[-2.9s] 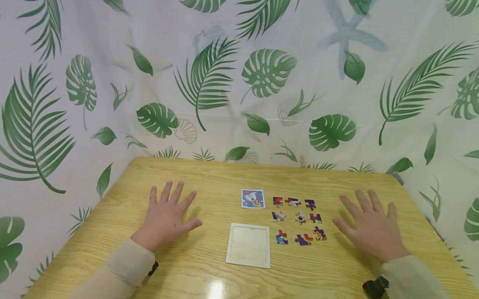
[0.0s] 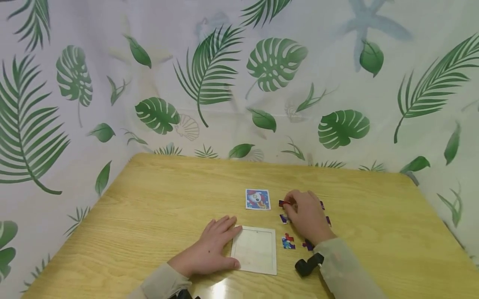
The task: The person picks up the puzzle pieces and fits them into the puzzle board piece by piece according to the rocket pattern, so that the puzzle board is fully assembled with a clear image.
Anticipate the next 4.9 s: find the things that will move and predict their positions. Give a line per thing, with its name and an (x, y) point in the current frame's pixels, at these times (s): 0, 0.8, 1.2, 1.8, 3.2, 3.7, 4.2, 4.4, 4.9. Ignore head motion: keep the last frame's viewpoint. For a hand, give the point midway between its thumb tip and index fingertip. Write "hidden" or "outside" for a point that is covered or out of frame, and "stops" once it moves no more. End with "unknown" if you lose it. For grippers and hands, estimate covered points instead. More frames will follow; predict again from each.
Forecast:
red and purple corner puzzle piece: (284, 203) (247, 234) stops
right hand: (287, 199) (256, 223) (253, 224) (254, 229) (252, 234) (269, 216) (304, 193) stops

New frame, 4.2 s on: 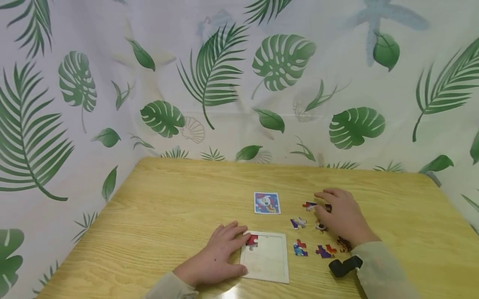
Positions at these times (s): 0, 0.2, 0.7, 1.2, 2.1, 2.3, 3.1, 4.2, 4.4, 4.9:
red, white and purple edge puzzle piece: (311, 206) (311, 206) (311, 206) (311, 206) (308, 205) (300, 210) (268, 231) (263, 239) stops
right hand: (315, 196) (316, 195) (314, 198) (314, 200) (312, 200) (303, 203) (275, 223) (268, 233) stops

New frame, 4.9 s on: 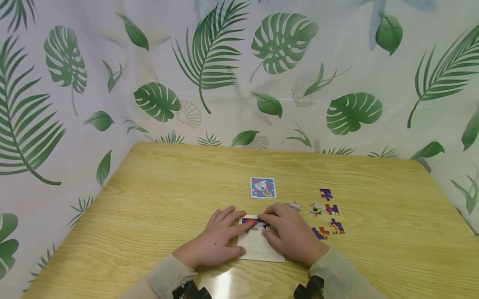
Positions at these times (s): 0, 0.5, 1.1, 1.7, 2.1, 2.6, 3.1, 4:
right hand: (265, 218) (268, 215) (273, 221) (275, 215) (311, 193) (326, 189) (325, 189) (328, 187)

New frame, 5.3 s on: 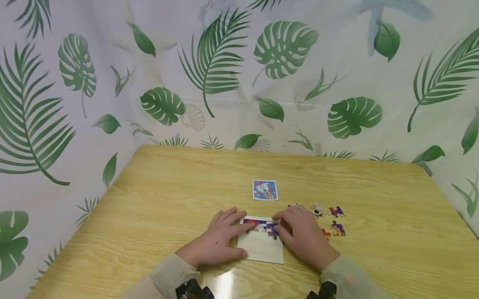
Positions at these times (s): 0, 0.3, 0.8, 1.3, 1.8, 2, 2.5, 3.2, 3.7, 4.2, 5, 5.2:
white puzzle piece with purple edge: (293, 205) (293, 205) (293, 205) (293, 205) (293, 205) (293, 205) (293, 205) (293, 205) (294, 210) (295, 211) (269, 226) (255, 235)
right hand: (278, 217) (276, 229) (276, 226) (276, 226) (275, 226) (274, 227) (274, 229) (292, 207) (298, 202) (300, 206) (275, 221) (264, 229)

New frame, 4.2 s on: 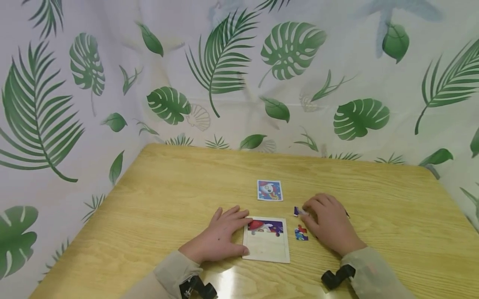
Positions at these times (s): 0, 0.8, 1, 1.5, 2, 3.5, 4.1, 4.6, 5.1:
white puzzle piece with purple edge: (300, 212) (274, 227) (260, 235) (254, 236) stops
right hand: (304, 207) (280, 221) (268, 230) (262, 231) (263, 230) (266, 228) (310, 206) (322, 207) (322, 206)

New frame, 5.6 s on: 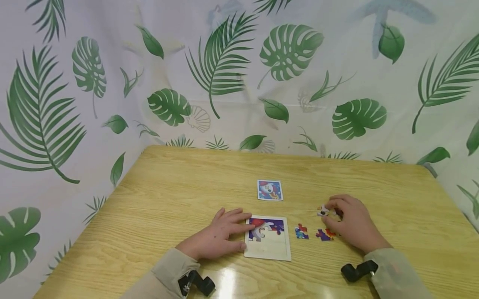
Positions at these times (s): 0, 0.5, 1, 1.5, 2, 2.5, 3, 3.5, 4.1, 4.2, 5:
white puzzle piece with black nose: (324, 212) (308, 217) (272, 233) (268, 235) stops
right hand: (323, 207) (309, 213) (278, 230) (274, 234) (274, 232) (272, 226) (273, 227) (290, 215) (340, 201) stops

